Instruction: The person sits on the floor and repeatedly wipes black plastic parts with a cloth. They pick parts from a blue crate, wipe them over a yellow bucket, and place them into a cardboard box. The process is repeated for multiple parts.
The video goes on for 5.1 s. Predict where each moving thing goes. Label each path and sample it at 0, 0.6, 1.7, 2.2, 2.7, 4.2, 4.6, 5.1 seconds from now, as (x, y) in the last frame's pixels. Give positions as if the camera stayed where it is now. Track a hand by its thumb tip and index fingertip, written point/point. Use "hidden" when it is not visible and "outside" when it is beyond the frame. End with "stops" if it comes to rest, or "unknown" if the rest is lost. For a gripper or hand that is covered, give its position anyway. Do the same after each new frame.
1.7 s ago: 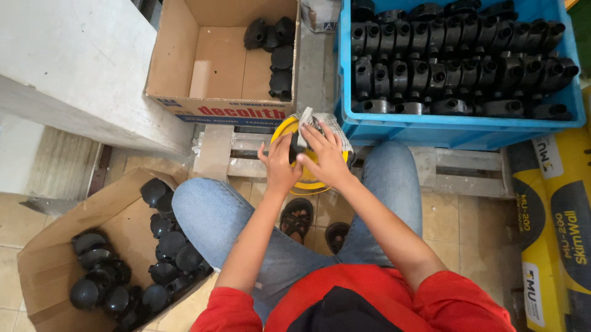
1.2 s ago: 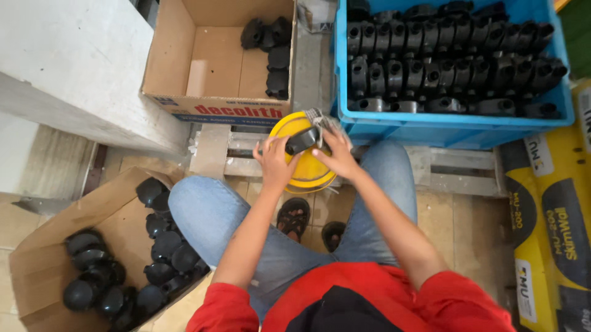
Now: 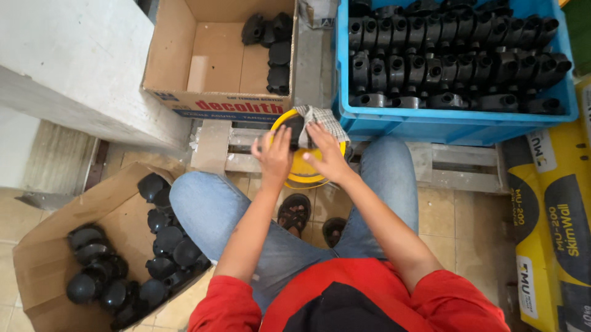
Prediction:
grey checked cloth: (320, 125) (317, 124) (312, 127) (302, 122) (300, 119) (305, 125) (299, 114) (303, 120)
round black plastic part: (295, 132) (294, 134) (291, 136) (286, 136) stops
left hand: (290, 143)/(289, 129) (311, 159)/(282, 126) (300, 158)/(282, 126) (296, 155)/(272, 124) (301, 158)/(268, 123) (299, 158)/(268, 125) (299, 159)/(269, 126) (295, 157)/(271, 125)
right hand: (301, 156)/(306, 126) (301, 156)/(303, 131) (293, 174)/(293, 145) (282, 151)/(282, 126) (285, 137)/(284, 116) (291, 171)/(292, 147) (280, 143)/(285, 117) (287, 154)/(289, 130)

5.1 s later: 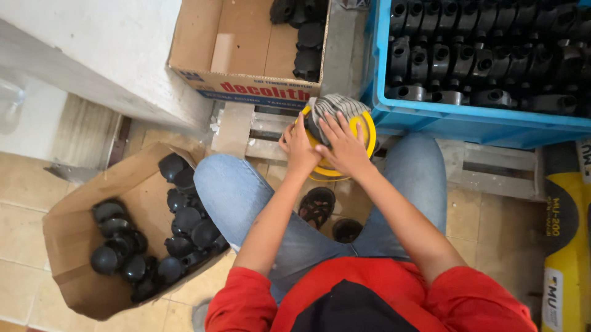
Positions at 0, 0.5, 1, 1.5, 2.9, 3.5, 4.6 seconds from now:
round black plastic part: (312, 125) (310, 129) (312, 125) (313, 120) (319, 126) (317, 130) (323, 130)
left hand: (323, 150)/(300, 114) (319, 149)/(300, 115) (323, 151)/(300, 114) (329, 152)/(298, 113) (330, 152)/(308, 116) (328, 156)/(310, 118) (332, 156)/(312, 124)
right hand: (317, 147)/(320, 122) (311, 158)/(316, 135) (315, 161)/(314, 138) (312, 128)/(312, 107) (320, 136)/(323, 112) (321, 153)/(322, 128) (322, 140)/(330, 114)

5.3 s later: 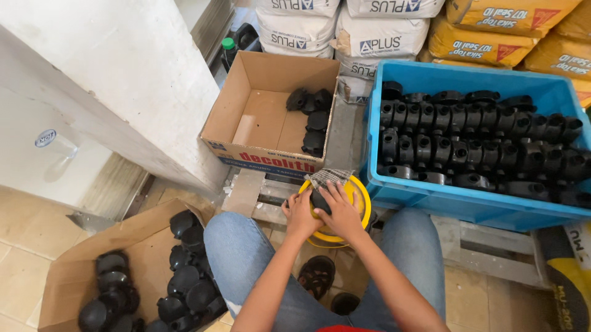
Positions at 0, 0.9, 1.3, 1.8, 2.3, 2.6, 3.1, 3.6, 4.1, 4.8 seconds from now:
grey checked cloth: (331, 179) (331, 185) (332, 183) (330, 187) (335, 181) (331, 181) (335, 181) (337, 181) (344, 182) (343, 179)
round black plastic part: (320, 199) (316, 201) (314, 197) (315, 203) (319, 197) (318, 198) (328, 206) (332, 204) stops
left hand: (321, 218)/(311, 193) (330, 220)/(312, 194) (324, 215)/(308, 189) (324, 221)/(308, 191) (326, 217)/(309, 189) (323, 217)/(309, 189) (317, 226)/(327, 193) (323, 232)/(333, 195) (334, 237)/(332, 196) (336, 227)/(331, 189)
right hand: (315, 209)/(320, 190) (329, 217)/(322, 202) (319, 209)/(317, 189) (319, 221)/(317, 204) (322, 215)/(327, 193) (317, 209)/(321, 190) (331, 202)/(328, 185) (334, 205)/(345, 182) (337, 210)/(345, 186) (340, 205)/(343, 189)

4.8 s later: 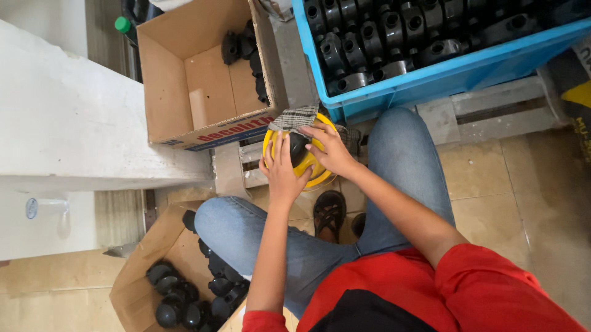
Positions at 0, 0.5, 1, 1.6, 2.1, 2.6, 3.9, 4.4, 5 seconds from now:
grey checked cloth: (295, 118) (301, 121) (302, 123) (302, 120) (298, 121) (299, 132) stops
round black plastic part: (297, 148) (299, 150) (301, 146) (306, 149) (305, 150) (287, 167) (290, 162) (287, 161) (300, 158)
left hand: (311, 170)/(287, 136) (316, 170)/(291, 136) (319, 168)/(295, 139) (324, 168)/(300, 140) (323, 173)/(297, 147) (301, 182)/(267, 164) (300, 188)/(268, 163) (299, 179)/(268, 165) (291, 177)/(273, 163)
right hand: (306, 146)/(301, 128) (302, 144)/(294, 134) (308, 166)/(305, 138) (303, 170)/(304, 137) (310, 145)/(302, 128) (297, 183)/(301, 164) (295, 170)/(291, 149) (302, 181)/(292, 157) (312, 164)/(308, 141)

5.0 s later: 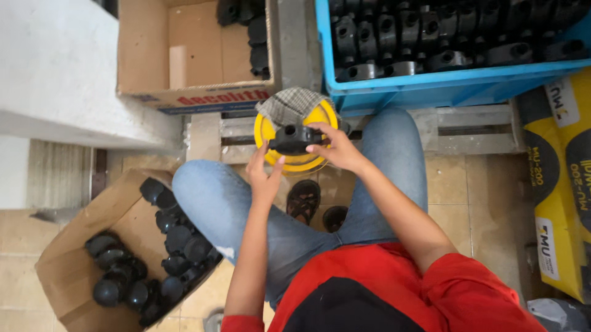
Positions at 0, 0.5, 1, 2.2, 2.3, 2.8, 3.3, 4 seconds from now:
round black plastic part: (295, 139) (359, 13) outside outside stops
round black plastic part: (258, 30) (258, 30) (258, 30) (258, 30) (258, 30) (266, 44) (217, 15) (285, 137)
left hand: (283, 158)/(266, 140) (345, 40)/outside outside outside outside (235, 57)/(234, 46) (224, 35)/(205, 3) (298, 163)/(269, 120)
right hand: (308, 148)/(307, 123) (360, 34)/outside outside outside (242, 5)/outside (264, 54)/(256, 34) (221, 33)/outside (288, 128)/(280, 113)

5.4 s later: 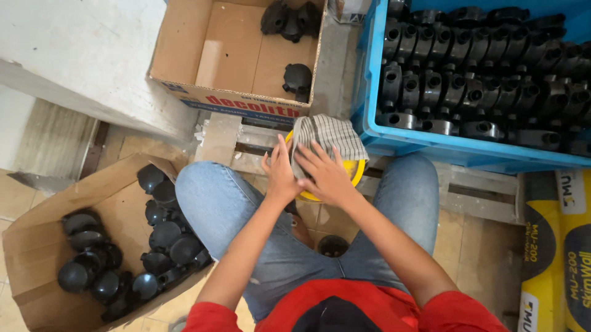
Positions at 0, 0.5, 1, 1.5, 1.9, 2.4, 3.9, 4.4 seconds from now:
grey checked cloth: (326, 144) (321, 140) (326, 143) (328, 143) (335, 137) (339, 133) (323, 139) (334, 143)
round black plastic part: (298, 162) (292, 162) (298, 163) (301, 157) (307, 152) (311, 149) (302, 159) (304, 149)
left hand: (308, 182)/(279, 136) (309, 176)/(272, 135) (309, 182)/(280, 135) (307, 173)/(283, 134) (323, 180)/(285, 132) (321, 177)/(288, 135) (308, 173)/(289, 139) (314, 177)/(290, 138)
right hand: (296, 185)/(295, 155) (290, 182)/(293, 161) (299, 187)/(298, 161) (303, 192)/(303, 162) (315, 180)/(323, 148) (319, 166)/(331, 138) (293, 181)/(295, 156) (312, 198)/(318, 168)

